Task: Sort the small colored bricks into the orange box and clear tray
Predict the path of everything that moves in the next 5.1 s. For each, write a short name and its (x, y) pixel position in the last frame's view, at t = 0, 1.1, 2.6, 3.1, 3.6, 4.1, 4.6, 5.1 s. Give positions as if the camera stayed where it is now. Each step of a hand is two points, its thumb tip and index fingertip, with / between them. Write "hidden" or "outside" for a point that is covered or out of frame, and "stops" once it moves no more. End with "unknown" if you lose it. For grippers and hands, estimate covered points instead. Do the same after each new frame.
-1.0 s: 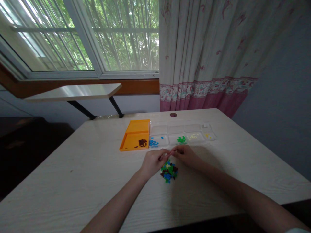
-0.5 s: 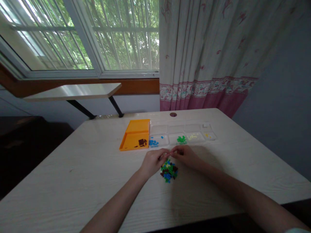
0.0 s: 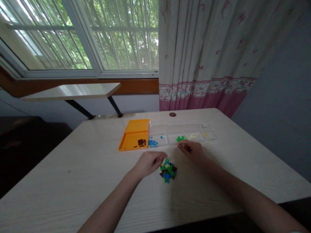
pale yellow brick: (179, 144) (192, 135) hidden hidden hidden hidden hidden hidden
pale yellow brick: hidden (164, 158) (183, 140) (184, 138) (184, 136) hidden hidden hidden
right hand: (179, 146)/(177, 146) (194, 134)/(193, 134) (181, 142)/(180, 140) (185, 139)/(183, 138) (183, 138)/(183, 137) (170, 156)/(168, 153) stops

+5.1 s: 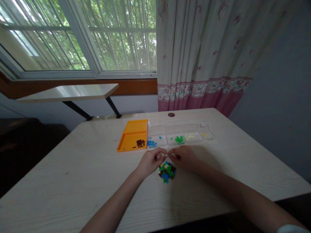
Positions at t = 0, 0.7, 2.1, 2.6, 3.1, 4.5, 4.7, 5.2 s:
pale yellow brick: (167, 155) (185, 140) hidden hidden hidden hidden hidden hidden
blue brick: hidden (165, 161) (166, 157) (167, 156) (167, 154) (155, 142) (151, 140) hidden
left hand: (165, 156)/(166, 155) (159, 162)/(166, 161) (163, 158)/(166, 156) (164, 159)/(166, 155) (164, 156)/(165, 153) (154, 146)/(153, 142) (151, 143)/(150, 140) (165, 158)/(167, 154)
right hand: (170, 156)/(169, 155) (184, 140)/(183, 139) (169, 159)/(168, 156) (169, 158)/(168, 156) (170, 156)/(169, 154) (171, 164)/(170, 162) (171, 163)/(170, 162) (168, 157)/(170, 158)

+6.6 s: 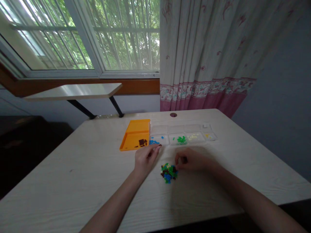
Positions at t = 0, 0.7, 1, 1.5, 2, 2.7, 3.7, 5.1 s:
brown brick: (160, 146) (159, 145) (150, 138) hidden hidden hidden hidden hidden
brown brick: hidden hidden (176, 166) (175, 159) (172, 155) (171, 154) (160, 144) hidden
left hand: (159, 148)/(159, 146) (158, 148)/(158, 146) (150, 141)/(149, 141) (157, 146)/(156, 149) (169, 156)/(171, 156) (168, 156)/(170, 155) (158, 147)/(159, 145) (170, 159)/(170, 156)
right hand: (177, 169)/(176, 165) (180, 171)/(177, 169) (180, 170)/(177, 169) (177, 159)/(176, 159) (174, 156)/(174, 156) (173, 156)/(172, 154) (179, 170)/(177, 168) (174, 154)/(173, 156)

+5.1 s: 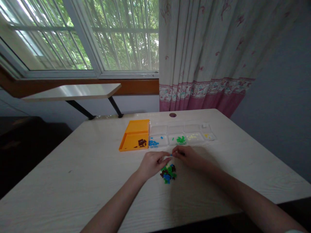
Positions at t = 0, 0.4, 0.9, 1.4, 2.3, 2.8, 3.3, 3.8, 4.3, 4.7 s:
blue brick: (172, 155) (170, 156) (169, 154) (163, 147) (164, 148) (155, 144) hidden hidden hidden hidden
brown brick: hidden hidden hidden hidden (174, 165) (174, 166) (175, 166) (171, 158) (170, 157) (170, 155)
left hand: (169, 159)/(170, 156) (168, 158)/(169, 156) (166, 155)/(168, 154) (161, 150)/(162, 148) (162, 150)/(162, 148) (155, 144)/(154, 144) (159, 147)/(157, 151) (169, 160)/(170, 161) (168, 160)/(170, 159) (167, 158)/(169, 155)
right hand: (174, 154)/(172, 156) (172, 155)/(171, 156) (173, 156)/(172, 156) (175, 168)/(174, 165) (175, 168)/(174, 166) (175, 167)/(174, 167) (179, 166)/(173, 167) (173, 158)/(172, 157) stops

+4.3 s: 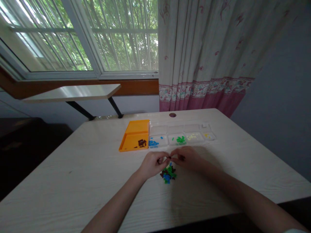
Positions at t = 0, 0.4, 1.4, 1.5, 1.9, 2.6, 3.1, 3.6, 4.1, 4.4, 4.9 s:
brown brick: (170, 157) (170, 155) (159, 146) (159, 146) (143, 137) hidden hidden hidden hidden hidden hidden
blue brick: hidden hidden (172, 164) (172, 164) (172, 162) (170, 156) (169, 154) (162, 146) (161, 145) (161, 144) (156, 143)
left hand: (168, 160)/(170, 159) (167, 158)/(169, 155) (158, 149)/(158, 146) (158, 149)/(158, 146) (144, 139)/(142, 138) (168, 158)/(169, 157) (167, 157)/(168, 155) (160, 149)/(160, 147) (159, 148)/(159, 146) (159, 148)/(159, 146) (155, 144)/(154, 144)
right hand: (172, 160)/(171, 157) (172, 158)/(171, 155) (175, 164)/(171, 163) (175, 164)/(171, 164) (175, 162)/(172, 162) (172, 154)/(170, 154) (171, 154)/(170, 154) (175, 164)/(170, 167) (175, 166)/(170, 166) stops

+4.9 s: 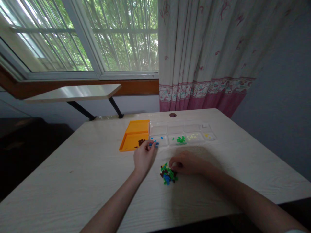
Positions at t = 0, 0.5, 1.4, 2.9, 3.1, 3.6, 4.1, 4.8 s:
pale yellow brick: (170, 167) (170, 162) (169, 156) (188, 139) (188, 139) (192, 132) hidden hidden
left hand: (155, 144)/(154, 144) (164, 152)/(165, 152) (168, 157)/(170, 157) (163, 159)/(166, 158) (163, 159)/(166, 157) (162, 158)/(164, 157) (162, 156)/(163, 158) (166, 155)/(167, 156)
right hand: (175, 168)/(170, 168) (173, 161)/(170, 160) (172, 157)/(170, 154) (189, 140)/(189, 139) (188, 141)/(188, 139) (194, 134)/(194, 133) (191, 138)/(190, 136) (172, 157)/(169, 153)

